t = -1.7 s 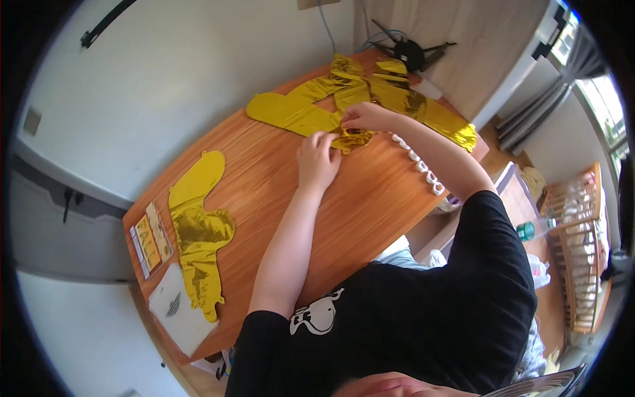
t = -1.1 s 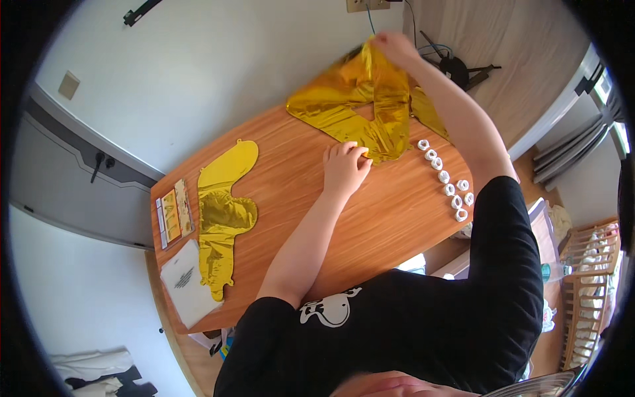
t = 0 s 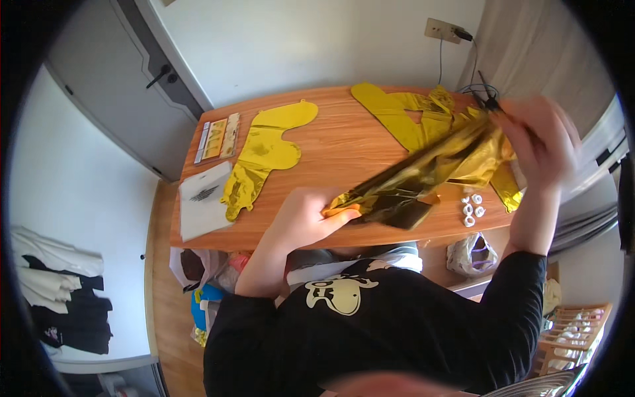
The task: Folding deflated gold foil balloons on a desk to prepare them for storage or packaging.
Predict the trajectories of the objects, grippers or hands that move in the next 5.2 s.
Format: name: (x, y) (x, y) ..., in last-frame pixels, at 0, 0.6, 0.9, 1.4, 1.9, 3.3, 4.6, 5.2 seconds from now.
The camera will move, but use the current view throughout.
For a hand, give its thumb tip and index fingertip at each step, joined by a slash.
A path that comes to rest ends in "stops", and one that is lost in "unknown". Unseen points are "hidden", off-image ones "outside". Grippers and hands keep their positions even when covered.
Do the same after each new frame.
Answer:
gold foil letter A balloon: (427, 169) (335, 188) (332, 184) stops
gold foil letter F balloon: (266, 149) (266, 149) (266, 149) (259, 150) (268, 148) (358, 171) (373, 168) (373, 168)
gold foil letter L balloon: (504, 179) (504, 179) (504, 179) (504, 179) (504, 179) (504, 179) (504, 179) (542, 173)
left hand: (350, 214)/(347, 199) (308, 198)/(300, 191) (253, 203)/(236, 194) (239, 215)/(221, 208) (246, 208)/(234, 202) (285, 220)/(281, 205) (284, 205)/(286, 192) (476, 183)/(480, 180)
right hand: (485, 115)/(494, 96) (358, 182)/(364, 167) (349, 174)/(352, 154) (236, 212)/(237, 205) (304, 108)/(299, 107) (353, 226)/(350, 207) (487, 183)/(488, 177) (503, 185)/(504, 186)

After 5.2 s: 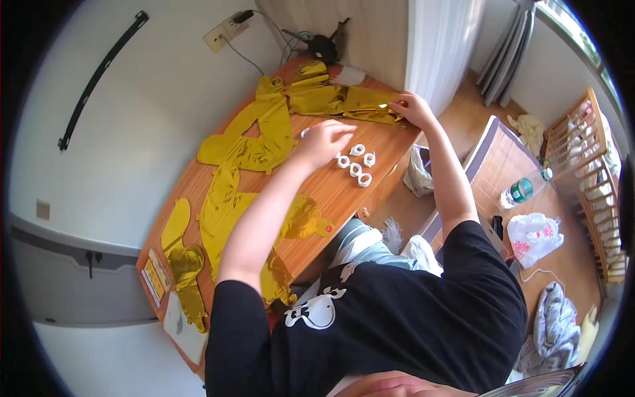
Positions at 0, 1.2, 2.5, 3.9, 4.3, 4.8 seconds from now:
gold foil letter L balloon: (347, 101) (345, 99) (337, 99) (284, 130) (238, 237) (258, 237)
left hand: (349, 138)/(352, 129) (390, 106)/(386, 101) (372, 105)/(367, 103) (226, 119)/(266, 101) (209, 223)/(202, 209) (231, 235)/(210, 219)
right hand: (390, 104)/(394, 103) (397, 102)/(394, 100) (400, 102)/(396, 98) (332, 195)/(314, 194) (289, 277)/(271, 271) (274, 282)/(266, 270)

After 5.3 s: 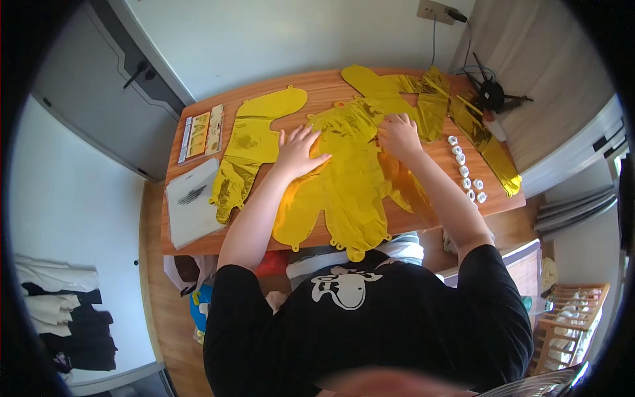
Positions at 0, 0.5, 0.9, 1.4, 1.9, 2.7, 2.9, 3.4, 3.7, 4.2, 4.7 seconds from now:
left hand: (328, 157)/(317, 131) (329, 157)/(317, 131) (329, 157)/(317, 131) (330, 156)/(317, 130) (328, 155)/(314, 131) (328, 154)/(315, 129) (326, 150)/(312, 126) (325, 149)/(314, 128) (324, 152)/(314, 130) (304, 124)/(304, 117) (315, 145)/(306, 125)
right hand: (383, 134)/(383, 128) (370, 126)/(366, 121) (369, 135)/(357, 127) (357, 132)/(346, 122) (372, 120)/(369, 112) (369, 135)/(367, 119) (367, 134)/(366, 118) (371, 128)/(370, 110) (384, 173)/(376, 157) (383, 177)/(378, 164) (381, 178)/(377, 166)

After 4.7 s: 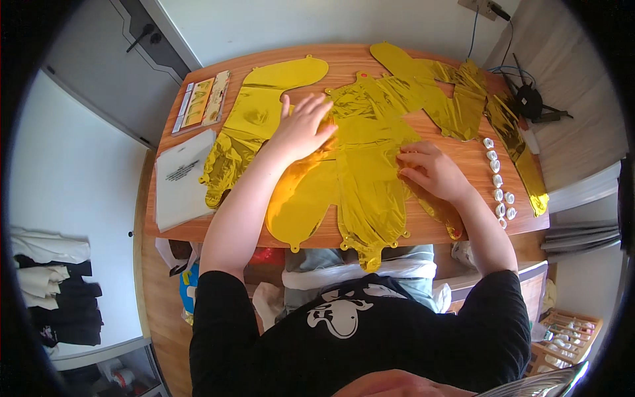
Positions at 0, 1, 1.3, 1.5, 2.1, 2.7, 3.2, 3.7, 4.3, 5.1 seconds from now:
gold foil letter L balloon: (368, 164) (367, 163) (369, 162) (372, 164) (371, 165) (371, 165) (370, 162) (371, 162) (381, 157) (378, 160)
left hand: (332, 124)/(323, 100) (327, 175)/(324, 112) (333, 166)/(327, 108) (346, 167)/(338, 113) (342, 171)/(333, 109) (349, 169)/(341, 115) (348, 167)/(340, 112) (349, 168)/(339, 113) (354, 168)/(344, 112) unknown
right hand: (407, 174)/(404, 159) (411, 167)/(404, 156) (411, 163)/(404, 153) (413, 162)/(405, 154) (413, 160)/(405, 152) (413, 162)/(404, 154) (413, 162)/(405, 155) (429, 118)/(420, 116) (407, 78)/(415, 82) (375, 84)/(371, 72)

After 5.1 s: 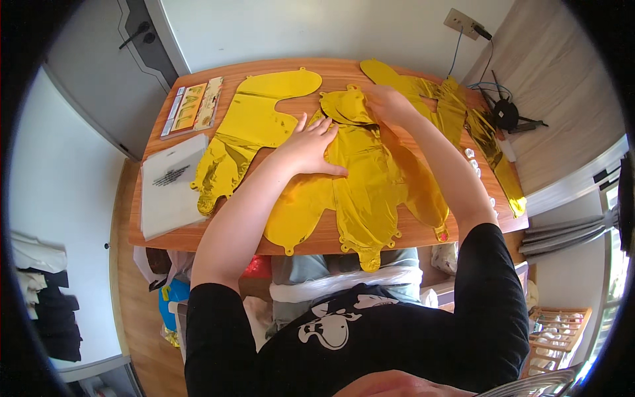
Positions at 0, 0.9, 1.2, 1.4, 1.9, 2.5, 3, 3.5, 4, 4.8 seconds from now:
gold foil letter A balloon: (317, 191) (317, 191) (317, 191) (317, 191) (317, 191) (333, 184) (332, 181) stops
gold foil letter L balloon: (365, 171) (363, 176) (365, 173) (362, 173) (366, 173) (363, 173) (358, 172) (359, 174) (357, 182) (359, 184)
right hand: (365, 99)/(361, 87) (349, 115)/(348, 95) (351, 116)/(351, 94) (348, 112)/(351, 91) (433, 185)/(449, 175) (432, 188)/(428, 181) (385, 179)/(374, 176) (374, 154)/(373, 132) (365, 156)/(369, 127) unknown

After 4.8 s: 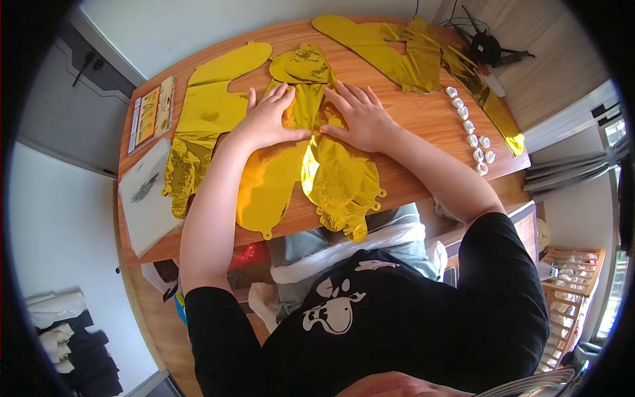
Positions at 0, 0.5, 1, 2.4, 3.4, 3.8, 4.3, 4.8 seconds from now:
gold foil letter A balloon: (303, 149) (294, 142) (288, 138) (288, 140) (281, 130) (284, 134) stops
gold foil letter L balloon: (335, 147) (325, 147) (321, 145) (319, 148) (318, 140) (320, 144) (321, 146) (324, 147)
left hand: (305, 134)/(288, 86) (303, 90)/(304, 71) (321, 70)/(321, 65) (324, 82)/(324, 74) (350, 160)/(350, 154) (351, 184)/(364, 169) (300, 186)/(308, 171) (305, 170)/(325, 151)

